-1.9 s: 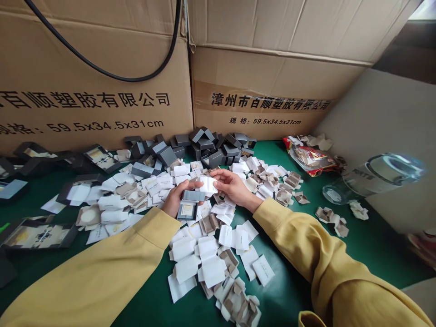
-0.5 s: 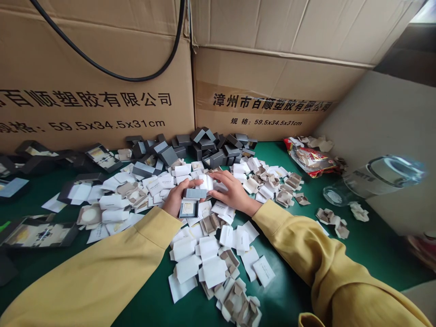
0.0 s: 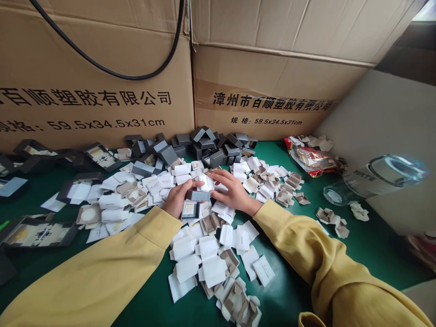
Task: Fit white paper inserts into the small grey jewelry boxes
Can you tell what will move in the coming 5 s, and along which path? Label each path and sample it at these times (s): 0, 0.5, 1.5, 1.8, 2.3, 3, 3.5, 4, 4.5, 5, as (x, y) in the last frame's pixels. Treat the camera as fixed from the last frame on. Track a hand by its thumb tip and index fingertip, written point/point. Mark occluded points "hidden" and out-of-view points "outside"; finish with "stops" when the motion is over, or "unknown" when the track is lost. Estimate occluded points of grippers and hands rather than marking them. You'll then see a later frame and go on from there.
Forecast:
small grey hinged jewelry box: (194, 203) (196, 205) (193, 188) (195, 185) (190, 182) (186, 180) (188, 181) (195, 183) (199, 184) (205, 188)
folded white paper insert: (206, 183) (206, 185) (216, 173) (213, 173) (219, 168) (207, 187) stops
flat white printed lid card: hidden hidden hidden hidden hidden hidden (216, 197) (216, 183) (216, 177) (211, 180)
left hand: (193, 179)/(202, 184) (197, 181)/(205, 186) (181, 174)/(195, 173) (185, 175)/(197, 173) (177, 171)/(192, 169) (174, 173)/(194, 171) (176, 172)/(196, 172) (184, 174)/(197, 173) (193, 180)/(201, 171) (201, 185)/(204, 175)
right hand: (211, 193)/(207, 177) (210, 194)/(205, 176) (221, 172)/(216, 174) (219, 175)/(213, 169) (220, 176)/(220, 164) (218, 212)/(209, 208) (212, 206)/(210, 200) (218, 178)/(216, 177) (219, 178)/(216, 175) (217, 186)/(208, 182)

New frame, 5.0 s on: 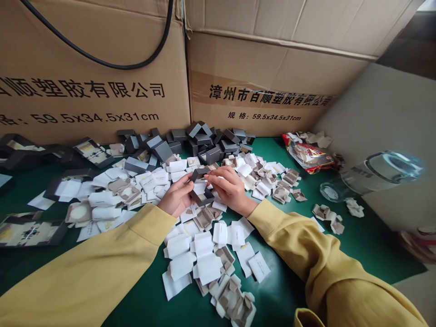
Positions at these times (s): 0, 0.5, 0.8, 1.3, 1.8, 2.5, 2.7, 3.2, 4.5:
small grey hinged jewelry box: (200, 185) (201, 185) (201, 186) (204, 188) (205, 194) (187, 177) (184, 176) (182, 174) (173, 176)
flat white printed lid card: (206, 177) hidden hidden hidden hidden (185, 167) (183, 167) (182, 165) (177, 166)
left hand: (196, 182)/(199, 172) (197, 181)/(200, 172) (198, 182)/(202, 173) (200, 184)/(203, 176) (202, 188)/(206, 179) (178, 174)/(191, 166) (176, 173)/(190, 166) (174, 172)/(190, 167) (167, 171)/(182, 166)
right hand: (212, 183)/(203, 179) (210, 182)/(203, 180) (211, 180)/(204, 180) (211, 179)/(209, 180) (212, 180)/(212, 178) (214, 186)/(218, 181) (213, 192)/(215, 184) (215, 179)/(211, 177) (210, 175)/(207, 169)

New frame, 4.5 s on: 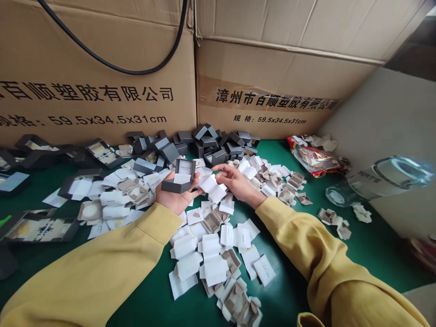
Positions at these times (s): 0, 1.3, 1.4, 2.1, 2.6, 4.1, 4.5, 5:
small grey hinged jewelry box: (181, 177) (186, 178) (185, 178) (195, 178) (203, 179) stops
folded white paper insert: (208, 183) (205, 185) (205, 185) (217, 169) (213, 171) (206, 178) (208, 182) (209, 183)
left hand: (175, 172)/(189, 167) (179, 173)/(192, 165) (179, 172)/(192, 165) (186, 173)/(191, 164) (201, 184)/(197, 166) stops
right hand: (217, 177)/(214, 170) (207, 194)/(205, 176) (207, 193)/(205, 176) (217, 178)/(218, 165) (213, 182)/(212, 167) (208, 189)/(206, 187) (205, 187)/(209, 177) (210, 185)/(205, 181)

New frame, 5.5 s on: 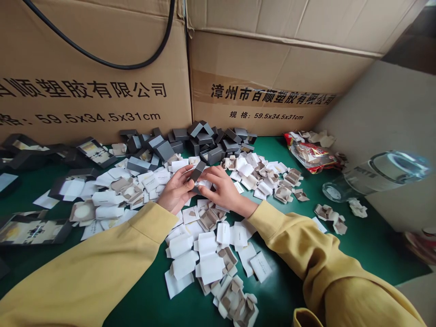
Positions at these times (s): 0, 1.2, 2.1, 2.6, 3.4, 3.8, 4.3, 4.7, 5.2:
small grey hinged jewelry box: (199, 176) (201, 176) (200, 180) (205, 177) (201, 179) (204, 181) (208, 183) stops
left hand: (195, 181)/(193, 166) (195, 181)/(192, 167) (190, 179)/(193, 169) (192, 175)/(195, 169) (200, 180)/(203, 178) (205, 185)/(206, 184) (207, 186)/(205, 185) (202, 183)/(202, 187) (201, 182)/(203, 177)
right hand: (201, 187)/(197, 182) (199, 189)/(197, 184) (205, 180)/(204, 179) (207, 176)/(208, 180) (207, 179)/(212, 183) (206, 183)/(207, 180) (207, 180)/(206, 180) (207, 178)/(210, 179) (210, 174)/(211, 175)

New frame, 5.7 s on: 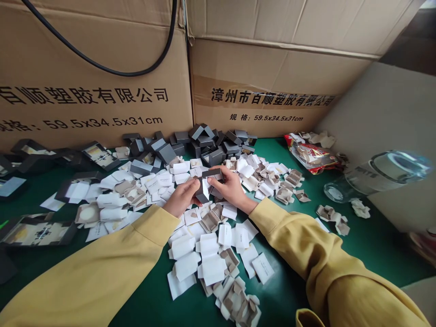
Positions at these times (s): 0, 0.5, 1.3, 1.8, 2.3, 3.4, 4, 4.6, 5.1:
small grey hinged jewelry box: (209, 184) (211, 186) (215, 183) (213, 183) (210, 182) (146, 123) (198, 169) (147, 131) (150, 134)
left hand: (200, 180)/(207, 183) (204, 184)/(205, 196) (203, 193)/(212, 177) (200, 193)/(208, 178) (198, 191)/(206, 177) (152, 133)/(133, 112) (199, 184)/(199, 175) (148, 136)/(138, 122) (150, 175)/(145, 163)
right hand: (210, 178)/(210, 172) (208, 181)/(212, 180) (210, 184)/(214, 188) (210, 183)/(206, 181) (209, 185)/(208, 174) (213, 179)/(205, 179) (230, 161)/(212, 156) (217, 170)/(211, 163) (215, 172)/(209, 165)

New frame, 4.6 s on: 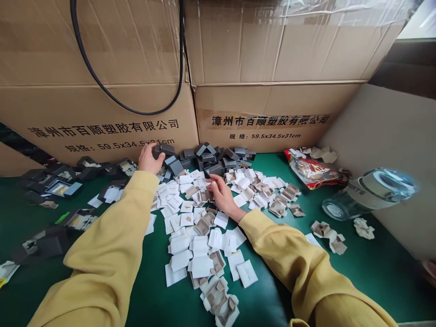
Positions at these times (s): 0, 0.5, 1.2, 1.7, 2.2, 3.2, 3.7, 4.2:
small grey hinged jewelry box: hidden (157, 178) (204, 186) (200, 194) (185, 182) (189, 181) stops
left hand: (162, 154)/(157, 144) (162, 184)/(160, 174) (199, 206)/(207, 201) (191, 194)/(199, 187) (178, 181)/(186, 180) (183, 179)/(193, 180) (182, 181)/(193, 182) (183, 181)/(195, 183)
right hand: (213, 182)/(209, 175) (211, 183)/(208, 177) (208, 188)/(207, 188) (205, 192)/(202, 186) (209, 195)/(209, 195) (190, 216)/(189, 219) (205, 193)/(206, 196) (204, 195)/(200, 192)

